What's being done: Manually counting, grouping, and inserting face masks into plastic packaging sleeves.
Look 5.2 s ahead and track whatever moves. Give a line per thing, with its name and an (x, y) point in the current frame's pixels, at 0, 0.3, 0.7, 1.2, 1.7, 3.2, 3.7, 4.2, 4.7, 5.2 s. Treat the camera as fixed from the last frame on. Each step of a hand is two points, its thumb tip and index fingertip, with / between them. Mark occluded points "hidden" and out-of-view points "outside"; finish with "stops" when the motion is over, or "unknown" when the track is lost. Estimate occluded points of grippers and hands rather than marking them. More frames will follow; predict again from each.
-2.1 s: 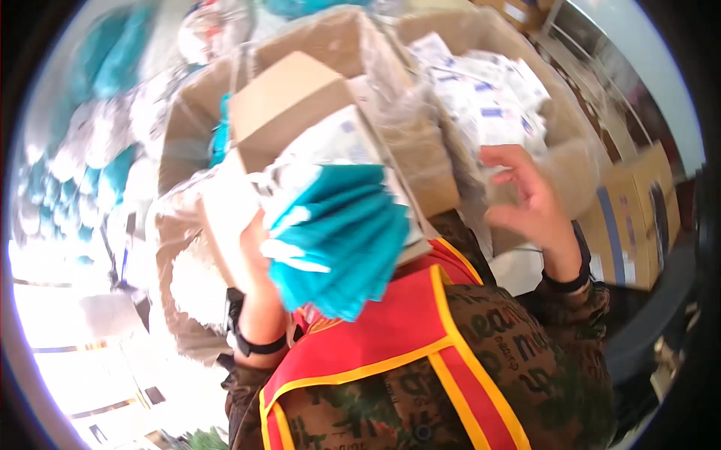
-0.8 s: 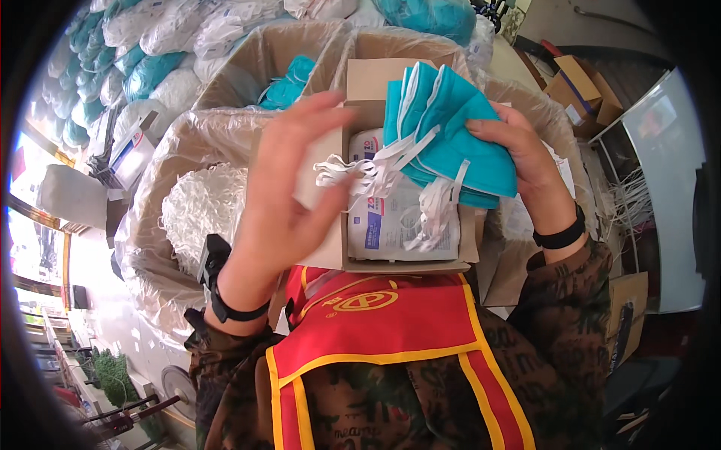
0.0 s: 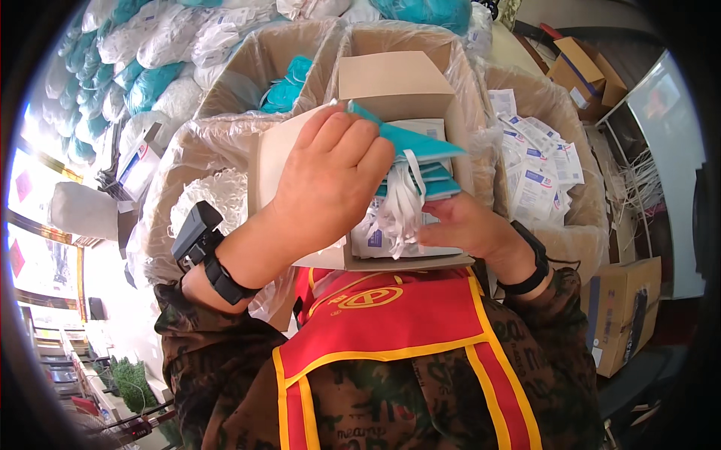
stack of teal face masks: (408, 157) (397, 180) (419, 252) (342, 263) (361, 141) (345, 145) (379, 114) (412, 259) (304, 173) (411, 184)
bunch of white elastic straps: (400, 211) (409, 227) (417, 303) (520, 289) (428, 217) (466, 190) (387, 216) (434, 318) (497, 207) (464, 142)
left hand: (357, 176)/(378, 150) (362, 198)/(367, 175) (391, 286)/(403, 255) (291, 294)/(287, 280) (315, 172)/(325, 165) (304, 176)/(311, 166) (339, 152)/(351, 132) (373, 287)/(381, 271) (301, 196)/(285, 184) (369, 227)/(369, 156)
right hand: (413, 223)/(395, 210) (439, 246)/(437, 239) (439, 336)/(445, 324) (574, 315)/(567, 308) (445, 184)/(428, 177) (464, 191)/(445, 184) (389, 236)/(372, 221) (438, 354)/(445, 325) (493, 214)/(484, 210) (443, 172)/(418, 135)

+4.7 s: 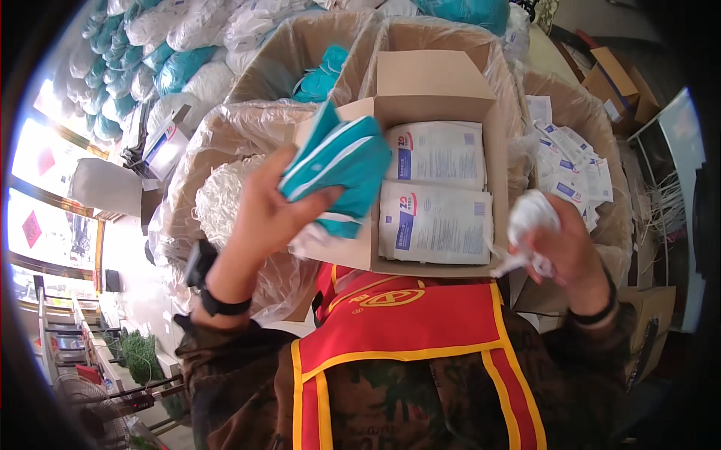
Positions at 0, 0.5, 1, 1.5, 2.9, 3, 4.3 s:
stack of teal face masks: (336, 171) (445, 192) (450, 199) (411, 184) (335, 180) (343, 174) (409, 309)
bunch of white elastic straps: (530, 225) (502, 153) (460, 157) (430, 254) (571, 230) (556, 222) (522, 370)
left hand: (331, 195)/(315, 181) (399, 234)/(405, 162) (411, 214)/(439, 214) (378, 198)/(403, 178) (270, 204)/(276, 190) (288, 193)/(296, 181) (363, 330)/(362, 318)
right hand: (525, 232)/(516, 226) (479, 184)/(456, 140) (468, 161)/(441, 158) (443, 294)/(431, 269) (590, 222)/(573, 210) (566, 213)/(552, 203) (514, 417)/(541, 372)

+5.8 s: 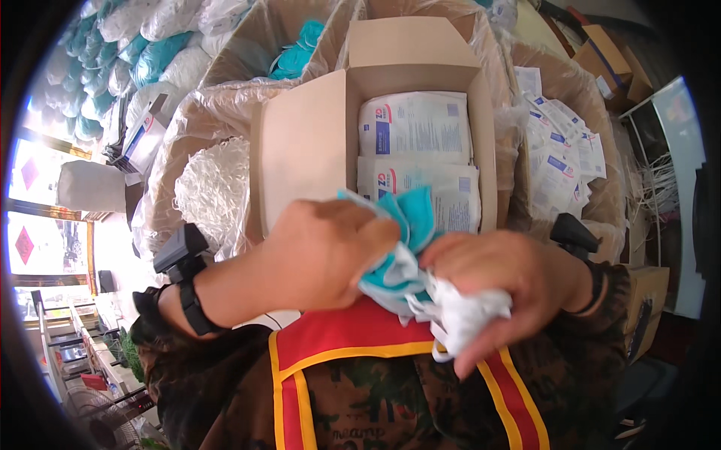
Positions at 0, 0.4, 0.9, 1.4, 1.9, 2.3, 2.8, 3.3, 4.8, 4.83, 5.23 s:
stack of teal face masks: (400, 242) (308, 261) (357, 76) (374, 45) (412, 174) (237, 193) (246, 31) (289, 59) stops
bunch of white elastic straps: (460, 315) (592, 285) (450, 137) (389, 218) (444, 281) (550, 268) (493, 211) (402, 152) hidden hidden hidden
white printed mask packet: (434, 193) (434, 193) (434, 193) (434, 193) (434, 193) (434, 193) (434, 193) (434, 193) (400, 210) (401, 208) (409, 216)
left hand: (352, 274)/(377, 242) (280, 277)/(284, 255) (303, 104)/(301, 76) (334, 66)/(333, 43) (374, 210)/(379, 178) (235, 232)/(234, 207) (218, 24)/(203, 36) (411, 176)/(399, 114) (360, 188)/(360, 176) (365, 192)/(366, 181) (388, 183)/(386, 180)
right hand: (460, 370)/(469, 323) (561, 350)/(566, 307) (497, 121)/(437, 104) (384, 219)/(351, 179) (439, 299)/(420, 274) (547, 279)/(543, 263) (498, 202)/(478, 186) (418, 169)/(385, 142) (418, 203)/(422, 183) (418, 202)/(422, 183) (394, 196)/(407, 179)

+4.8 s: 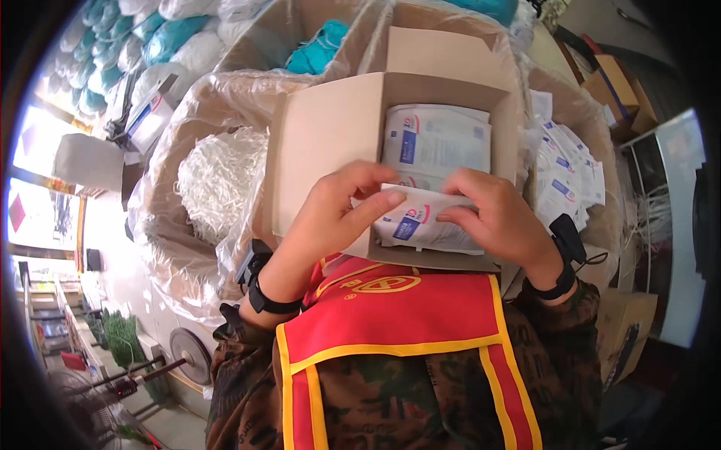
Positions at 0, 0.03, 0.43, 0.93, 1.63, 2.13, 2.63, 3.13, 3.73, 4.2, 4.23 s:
white printed mask packet: (426, 218) (428, 216) (441, 225) (434, 226) (452, 228) (450, 238) (447, 224) (442, 234) (433, 235) (512, 220) (511, 228)
teal folded face mask: hidden hidden hidden hidden hidden hidden (460, 221) (448, 217) (435, 212) (281, 141) (273, 142)
left hand: (391, 192)/(390, 180) (395, 196)/(396, 186) (424, 191)/(421, 188) (430, 172)/(424, 185) (437, 194)/(436, 194) (432, 204)/(433, 203) (381, 142)/(385, 148) (411, 181)/(416, 152) (437, 220)/(431, 193) (247, 164)/(222, 132) (236, 166)/(212, 133)
right hand: (444, 213)/(451, 194) (445, 213)/(452, 194) (428, 204)/(443, 189) (449, 211)/(458, 213) (467, 204)/(485, 192) (447, 224)/(464, 215) (428, 301)/(431, 298) (483, 209)/(497, 211) (459, 218)/(475, 218) (508, 175)/(521, 177) (503, 179)/(516, 179)

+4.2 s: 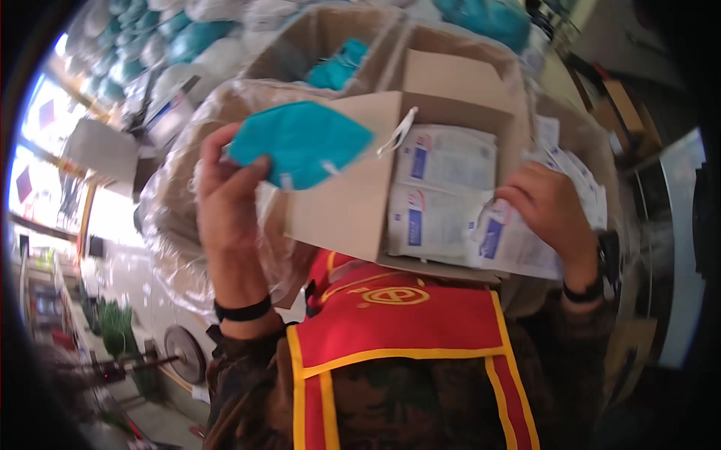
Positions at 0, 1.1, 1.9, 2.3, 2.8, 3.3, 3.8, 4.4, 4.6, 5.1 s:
white printed mask packet: (513, 240) (465, 206) (495, 220) (498, 260) (468, 277) (491, 268) (475, 268) (488, 271) (483, 269) (474, 286)
white printed mask packet: (446, 157) (435, 159) (445, 151) (462, 175) (451, 184) (462, 207) (446, 207) (446, 210) (436, 211) (444, 211)
teal folded face mask: (300, 144) (342, 243) (361, 227) (413, 232) (391, 242) (398, 243) (405, 257) (352, 214) (361, 273) (372, 285)
teal folded face mask: hidden hidden hidden hidden hidden hidden hidden (475, 212) (468, 213) (452, 217)
left hand: (263, 162)/(244, 129) (341, 150)/(339, 188) (400, 145)/(392, 131) (436, 164)/(425, 166) (421, 148)/(413, 172) (440, 180)/(438, 180) (438, 179)/(436, 182) (386, 141)/(381, 129) (417, 221)/(439, 192) (417, 238)/(443, 211)
right hand: (506, 194)/(518, 195) (450, 171)/(449, 141) (479, 144)/(480, 136) (483, 187)/(484, 179) (449, 237)/(453, 234) (475, 195)/(477, 173) (462, 204)/(474, 202) (499, 224)/(505, 223) (477, 209)/(489, 202) (463, 233)/(468, 227)

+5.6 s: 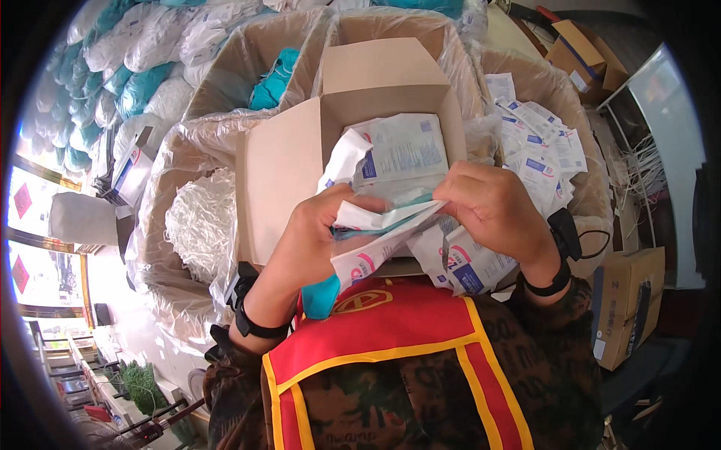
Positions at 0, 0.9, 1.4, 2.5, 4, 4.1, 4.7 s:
white printed mask packet: (467, 256) (572, 169) hidden hidden hidden hidden hidden
white printed mask packet: (377, 225) (540, 99) hidden hidden hidden hidden hidden
teal folded face mask: (320, 295) (276, 245) (297, 252) (220, 268) (348, 276) (349, 279) (326, 262)
teal folded face mask: (377, 223) (320, 143) (295, 228) (224, 251) (371, 265) (372, 268) (334, 255)
white printed mask packet: (363, 231) (363, 231) (363, 231) (402, 210) (399, 216) (401, 218) (393, 199)
left hand: (372, 243)/(378, 214) (268, 158)/(256, 134) (223, 150)/(258, 184) (152, 200)/(171, 220) (366, 199)/(360, 194) (369, 202)/(362, 197) (316, 157)/(319, 176)
right hand: (444, 210)/(444, 199) (582, 105)/(581, 93) (343, 274)/(337, 242) (393, 191)/(396, 180) (395, 193)/(400, 183) (392, 197)/(396, 186) (394, 324)/(401, 321)

